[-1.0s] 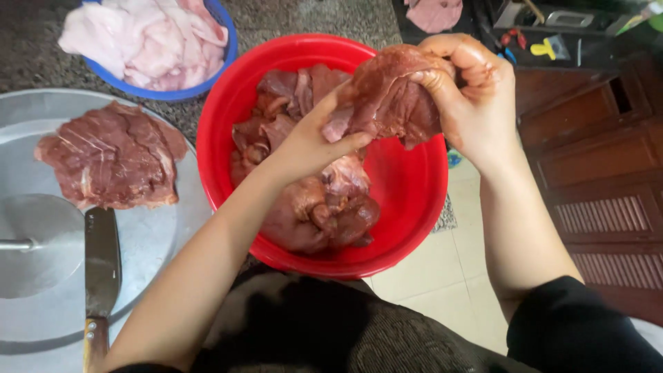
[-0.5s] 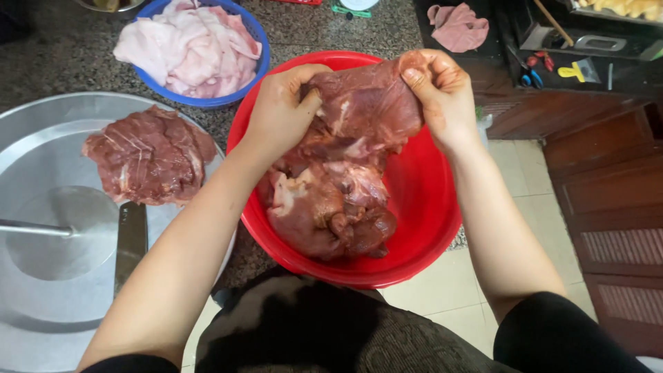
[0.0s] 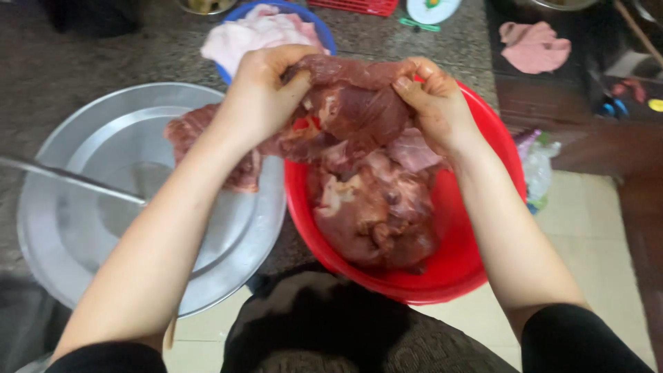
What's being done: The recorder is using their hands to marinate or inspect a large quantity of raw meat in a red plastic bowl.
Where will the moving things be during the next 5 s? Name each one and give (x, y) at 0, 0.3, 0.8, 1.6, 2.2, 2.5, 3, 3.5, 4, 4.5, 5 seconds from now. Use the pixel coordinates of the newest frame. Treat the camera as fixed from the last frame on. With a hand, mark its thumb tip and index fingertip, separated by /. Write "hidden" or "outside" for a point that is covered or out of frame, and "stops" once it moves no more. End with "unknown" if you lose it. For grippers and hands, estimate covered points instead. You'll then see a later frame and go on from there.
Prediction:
dark red meat slab with sinew: (347, 109) (220, 116) (220, 157) stops
orange-pink meat slice: hidden hidden hidden (394, 194) (392, 190) (394, 187) (411, 194) (487, 186) (479, 141) (436, 173) (436, 173)
left hand: (309, 75)/(325, 65) (173, 82)/(186, 77) (242, 165)/(238, 151) (346, 177)/(354, 159) (342, 175)/(348, 159) (339, 174)/(343, 158) (356, 184)/(357, 163) (414, 174)/(429, 166) (433, 103)/(435, 99) (356, 148)/(362, 138) (330, 187)/(336, 172)
right hand: (397, 82)/(395, 78) (246, 52)/(248, 45) (399, 167)/(395, 158) (393, 233)/(398, 185) (394, 201)/(386, 181) (402, 214)/(399, 196) (422, 213)/(423, 212) (491, 182)/(481, 170) (484, 139)/(491, 137) (394, 205)/(395, 194) (362, 205)/(360, 190)

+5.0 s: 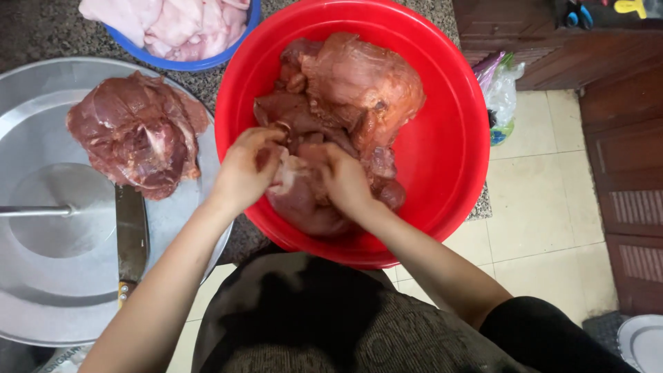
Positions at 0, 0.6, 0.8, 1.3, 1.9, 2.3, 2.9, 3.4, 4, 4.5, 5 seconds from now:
meat slice with white fat patch: (306, 192) (381, 132) (413, 104) (366, 94) (328, 97) (328, 97) (328, 97) hidden hidden hidden hidden
broad smooth red meat slice: hidden (320, 180) (320, 180) (320, 180) (305, 177) (331, 162) (387, 135) (377, 116) (355, 90) stops
small dark meat piece: (387, 194) (387, 194) (387, 194) (387, 194) (387, 194) (387, 194) (387, 194) (387, 194) (387, 194) (366, 201) (373, 117)
left hand: (276, 153)/(280, 135) (350, 153)/(346, 136) (351, 98)/(357, 77) unknown
right hand: (319, 167)/(315, 151) (407, 100)/(392, 81) (456, 50)/(458, 30) (422, 76)/(428, 61) (338, 180)/(331, 150) (359, 146)/(346, 132) (402, 135)/(425, 116) (436, 104)/(434, 91) (360, 175)/(361, 167) (361, 205)/(357, 197) (367, 103)/(362, 95)

